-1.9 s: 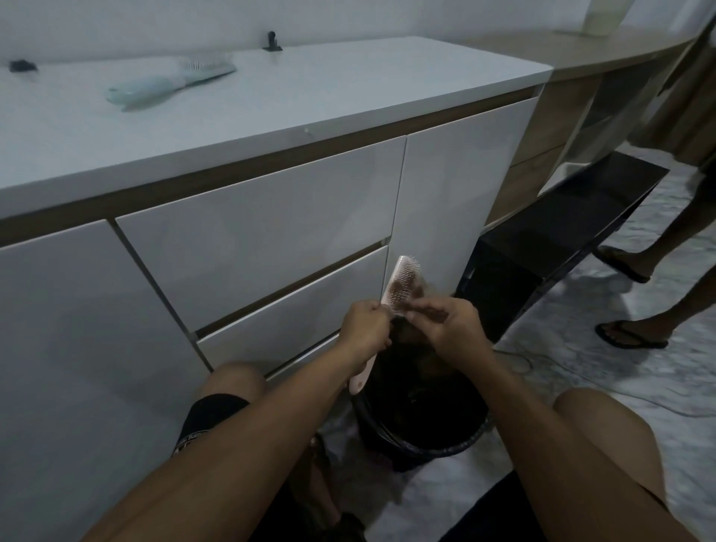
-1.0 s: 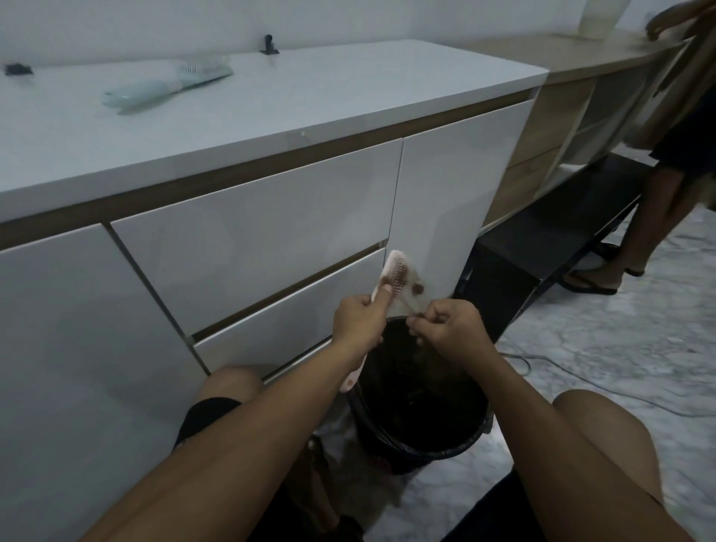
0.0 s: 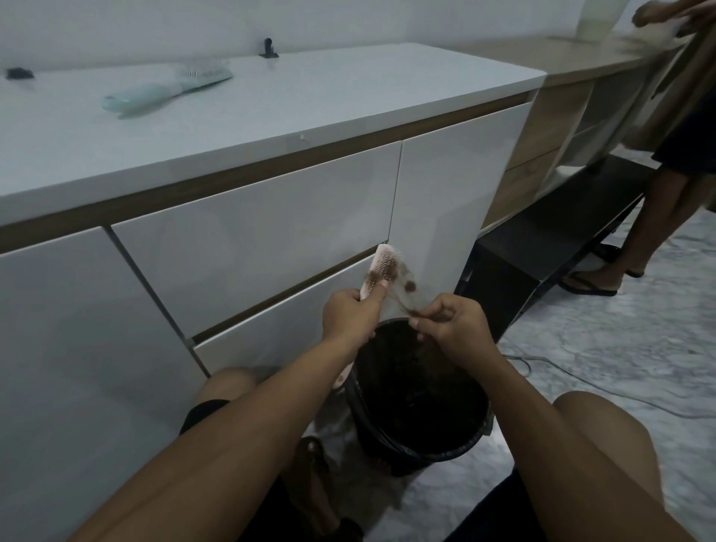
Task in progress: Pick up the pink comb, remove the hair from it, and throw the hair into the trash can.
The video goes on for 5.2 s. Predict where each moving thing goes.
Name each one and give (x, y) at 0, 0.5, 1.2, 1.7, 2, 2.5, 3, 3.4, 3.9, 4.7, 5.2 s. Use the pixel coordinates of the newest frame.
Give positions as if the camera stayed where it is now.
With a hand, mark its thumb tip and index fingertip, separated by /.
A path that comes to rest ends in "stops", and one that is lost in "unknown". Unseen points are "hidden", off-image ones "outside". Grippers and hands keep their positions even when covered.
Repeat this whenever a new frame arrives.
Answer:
pink comb: (373, 287) (385, 288) (399, 285) (381, 284) (388, 289) (392, 288) (397, 290) (388, 292) (400, 296) (406, 299) (418, 305)
clump of brown hair: (404, 286) (417, 288) (416, 285) (401, 286) (405, 293) (404, 287) (407, 289) (401, 291) (415, 298) (417, 306) (430, 309)
left hand: (385, 278)/(378, 310) (401, 285)/(386, 318) (407, 286)/(398, 316) (383, 291)/(373, 316) (390, 295)/(387, 318) (397, 287)/(387, 317) (394, 294)/(397, 313) (382, 295)/(390, 307) (393, 299)/(400, 316) (399, 301)/(403, 311) (411, 306)/(415, 312)
right hand: (411, 322)/(422, 322) (416, 309)/(432, 299) (409, 319)/(428, 287) (419, 329)/(409, 333) (408, 333)/(416, 308) (417, 323)/(420, 321) (409, 323)/(418, 319) (408, 330)/(415, 325) (419, 309)/(420, 302) (418, 314)/(419, 305) (425, 311)/(430, 302)

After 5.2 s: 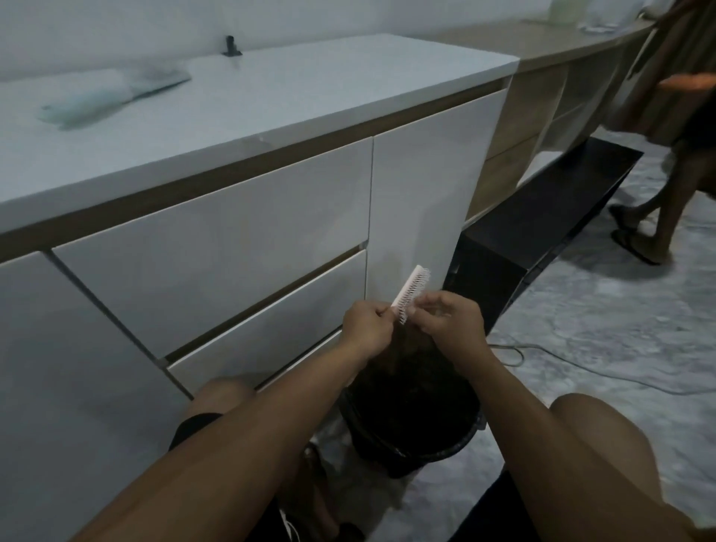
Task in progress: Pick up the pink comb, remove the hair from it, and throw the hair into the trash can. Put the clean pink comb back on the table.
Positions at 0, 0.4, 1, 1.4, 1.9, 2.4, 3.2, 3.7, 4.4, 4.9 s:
pink comb: (402, 305) (393, 296) (408, 293) (394, 293) (391, 291) (398, 295) (398, 281) (372, 209) outside (32, 69)
clump of brown hair: (413, 310) (434, 302) hidden hidden hidden hidden hidden hidden hidden hidden
left hand: (394, 307)/(399, 313) (388, 296)/(391, 301) (401, 295)/(407, 300) (397, 301)/(393, 297) (393, 306)/(392, 297) (396, 308)/(396, 299) (396, 300)/(395, 286) (363, 236)/(359, 208) (3, 25)/outside (17, 77)/(11, 85)
right hand: (407, 311)/(413, 302) (427, 317)/(425, 313) (418, 318)/(424, 307) (437, 317)/(433, 317) (441, 334)/(433, 333) (428, 305)/(429, 303) (439, 255)/(442, 263) (412, 173)/(412, 167) outside (96, 47)/(58, 40)

